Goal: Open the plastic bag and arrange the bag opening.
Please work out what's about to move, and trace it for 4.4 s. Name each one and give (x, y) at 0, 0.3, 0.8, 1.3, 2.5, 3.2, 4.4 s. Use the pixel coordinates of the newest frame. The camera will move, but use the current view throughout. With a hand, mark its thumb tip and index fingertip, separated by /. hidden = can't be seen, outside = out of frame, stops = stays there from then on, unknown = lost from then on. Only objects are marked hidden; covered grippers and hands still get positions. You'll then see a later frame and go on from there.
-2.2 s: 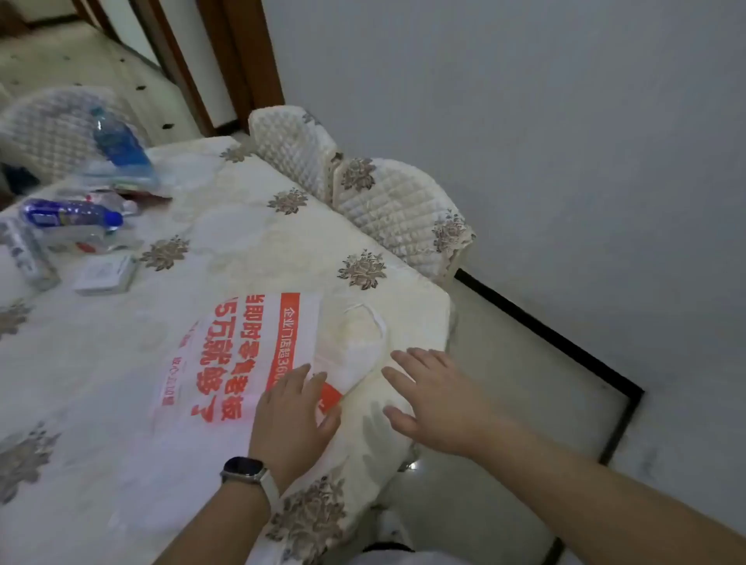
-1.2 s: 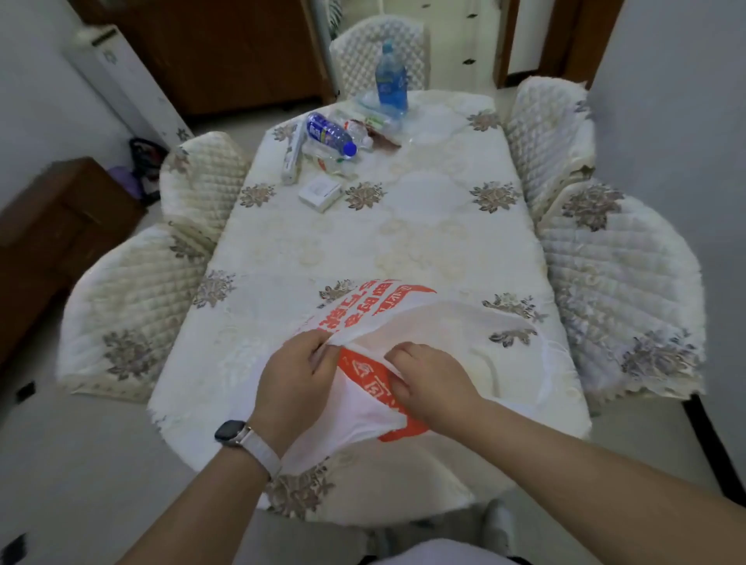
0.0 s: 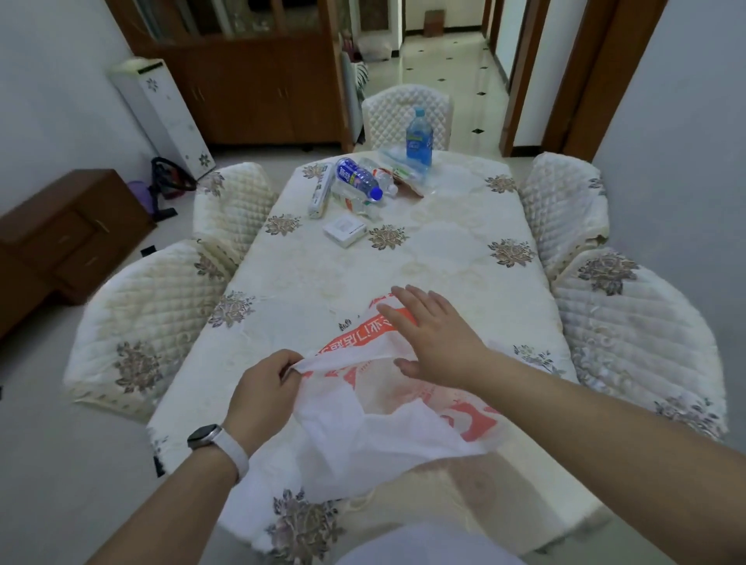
white plastic bag with red print: (379, 408) (361, 414) (380, 427) (379, 431) (363, 421) (338, 411) (349, 397)
left hand: (298, 368)/(308, 371) (286, 385)/(285, 358) (311, 363)/(316, 356) (359, 378)/(348, 327) (398, 338)/(388, 321) (334, 287)/(316, 309) (292, 380)/(293, 369)
right hand: (401, 364)/(387, 307) (376, 338)/(376, 330) (389, 342)/(388, 335) (416, 343)/(424, 339) (403, 331)/(405, 329) (389, 365)/(405, 361) (382, 466)/(401, 448)

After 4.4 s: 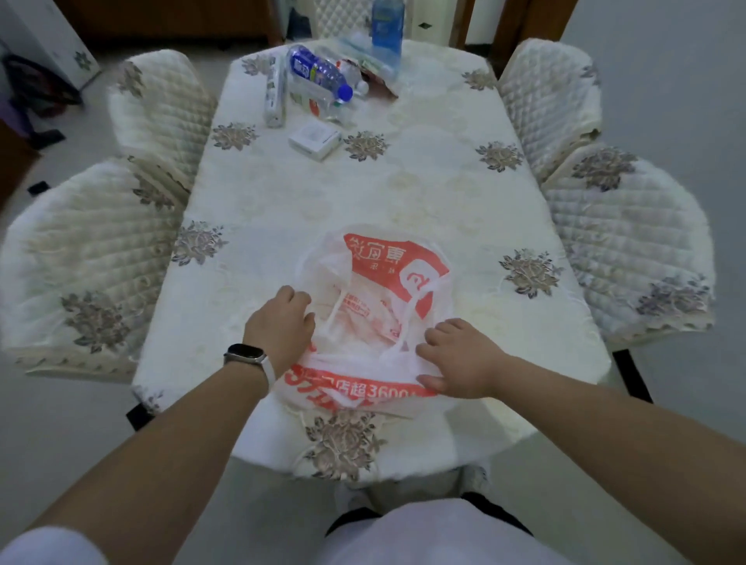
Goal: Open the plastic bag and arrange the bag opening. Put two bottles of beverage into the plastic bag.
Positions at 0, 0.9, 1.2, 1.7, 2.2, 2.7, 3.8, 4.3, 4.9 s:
white plastic bag with red print: (367, 320) (397, 345) (396, 341) (429, 333) (429, 324) stops
left hand: (307, 310)/(303, 299) (449, 455)/(436, 391) (405, 433)/(404, 435) (492, 399)/(446, 361) (386, 399)/(361, 369) (60, 508)/(43, 469) outside outside outside
right hand: (422, 379)/(432, 360) (442, 387)/(425, 358) (474, 374)/(465, 362) (504, 350)/(488, 332) (424, 372)/(412, 341) (132, 464)/(125, 413) outside outside outside

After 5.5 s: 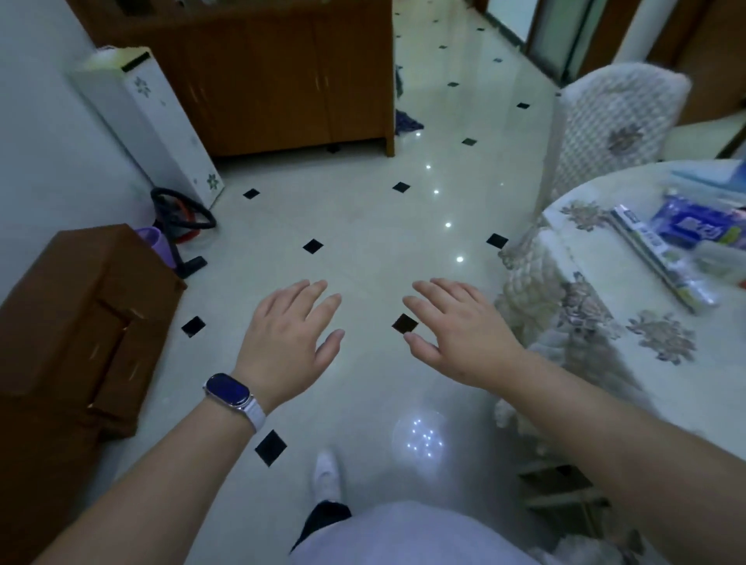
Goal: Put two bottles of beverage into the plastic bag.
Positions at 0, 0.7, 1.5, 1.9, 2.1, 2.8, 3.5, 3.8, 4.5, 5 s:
blue-labeled beverage bottle with dark blue cap: (699, 224) (699, 224) (699, 224) (699, 224) (699, 224) (699, 224) (726, 239) (718, 241) outside (741, 133)
clear tea bottle with white label and green neck band: (720, 263) (720, 263) (720, 263) (720, 263) (720, 263) (720, 263) outside outside outside (721, 145)
left hand: (334, 331)/(328, 300) (398, 184)/(406, 173) (581, 144)/(595, 136) (646, 148)/(666, 145) (666, 145)/(691, 143) (699, 190)/(723, 192) (716, 236)/outside (709, 239)/outside (729, 174)/outside (709, 135)/outside
right hand: (412, 334)/(416, 304) (443, 196)/(463, 187) (626, 177)/(646, 184) (665, 196)/(688, 210) (679, 188)/(703, 206) (707, 204)/(735, 223) (736, 248)/outside (733, 258)/outside outside (702, 132)/(722, 146)

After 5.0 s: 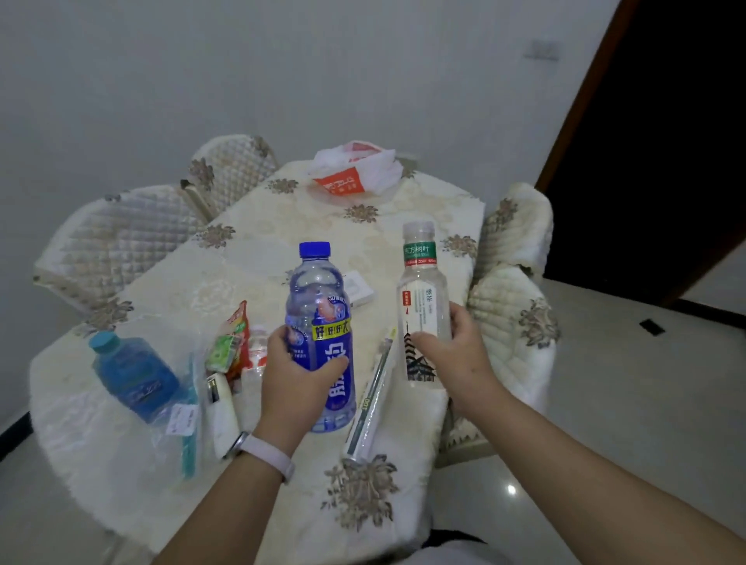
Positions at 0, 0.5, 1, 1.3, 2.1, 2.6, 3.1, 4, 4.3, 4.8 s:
blue-labeled beverage bottle with dark blue cap: (319, 338) (437, 324) (650, 308) (692, 287) (637, 188) (603, 161) (564, 135) (459, 113) (423, 111) (386, 126)
clear tea bottle with white label and green neck band: (423, 309) (546, 328) outside outside (715, 197) (659, 166) (603, 138) (486, 101) (437, 97) (388, 113)
left hand: (344, 359)/(303, 329) (464, 350)/(429, 311) (686, 329)/(661, 296) (730, 305)/(696, 272) (656, 189)/(633, 175) (621, 162)/(602, 151) (584, 134)/(566, 125) (475, 106)/(457, 107) (438, 105)/(424, 101) (394, 113)/(389, 116)
right hand: (409, 336)/(427, 306) (531, 344)/(554, 322) outside outside (707, 194)/(722, 192) (657, 162)/(664, 163) (604, 136)/(604, 134) (486, 101)/(485, 98) (440, 95)/(436, 95) (395, 110)/(388, 110)

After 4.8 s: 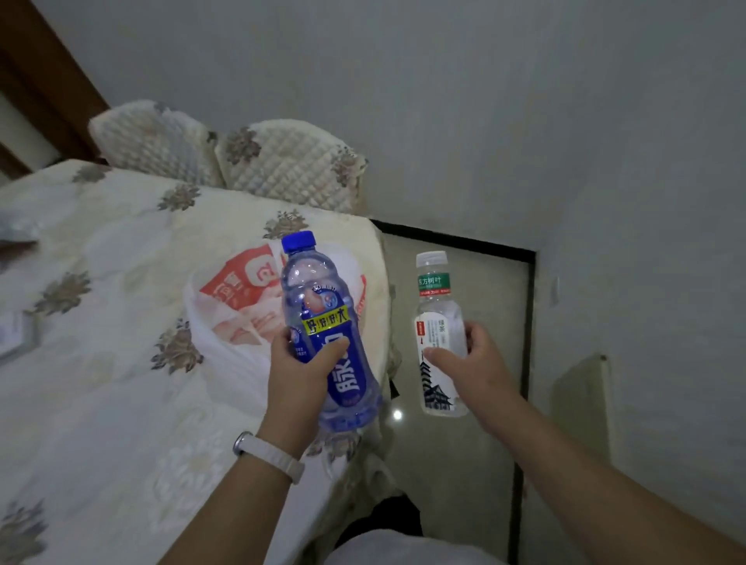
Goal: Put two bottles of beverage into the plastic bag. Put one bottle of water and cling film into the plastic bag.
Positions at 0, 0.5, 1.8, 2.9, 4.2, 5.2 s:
blue-labeled beverage bottle with dark blue cap: (329, 335) (264, 261) (204, 309) (217, 306) (225, 301) (225, 301)
clear tea bottle with white label and green neck band: (439, 338) (357, 240) (237, 234) (257, 217) hidden hidden
left hand: (342, 342)/(316, 330) (279, 259)/(247, 258) (239, 299)/(194, 313) (250, 303)/(208, 309) outside unknown
right hand: (426, 352)/(445, 334) (352, 258)/(363, 239) (261, 291)/(248, 263) (276, 288)/(270, 262) outside unknown

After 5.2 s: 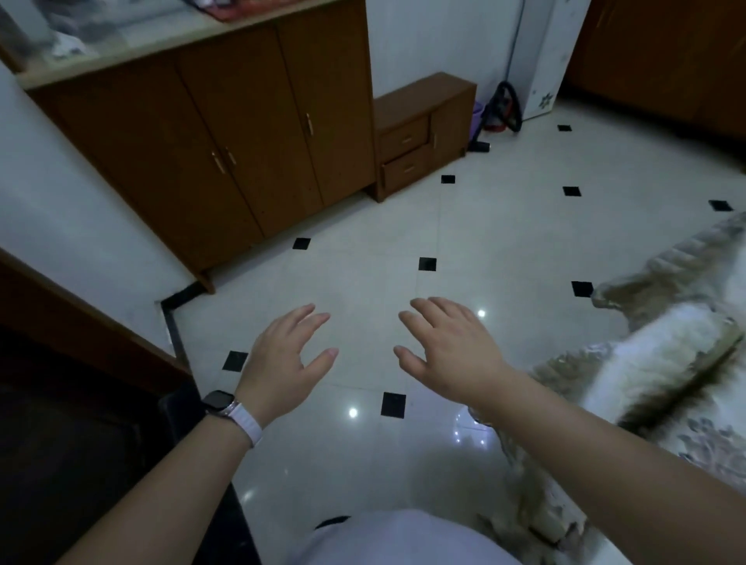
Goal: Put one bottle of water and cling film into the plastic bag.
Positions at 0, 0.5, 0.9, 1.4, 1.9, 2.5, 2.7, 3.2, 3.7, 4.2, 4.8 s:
left hand: (331, 348)/(326, 316) (385, 218)/(388, 209) (446, 173)/(454, 169) (567, 127)/(572, 123) (655, 98)/(664, 95) outside outside outside outside outside outside
right hand: (404, 348)/(414, 324) (432, 226)/(445, 215) (478, 180)/(495, 175) (597, 133)/(614, 131) (684, 107)/(702, 107) outside outside outside outside outside outside

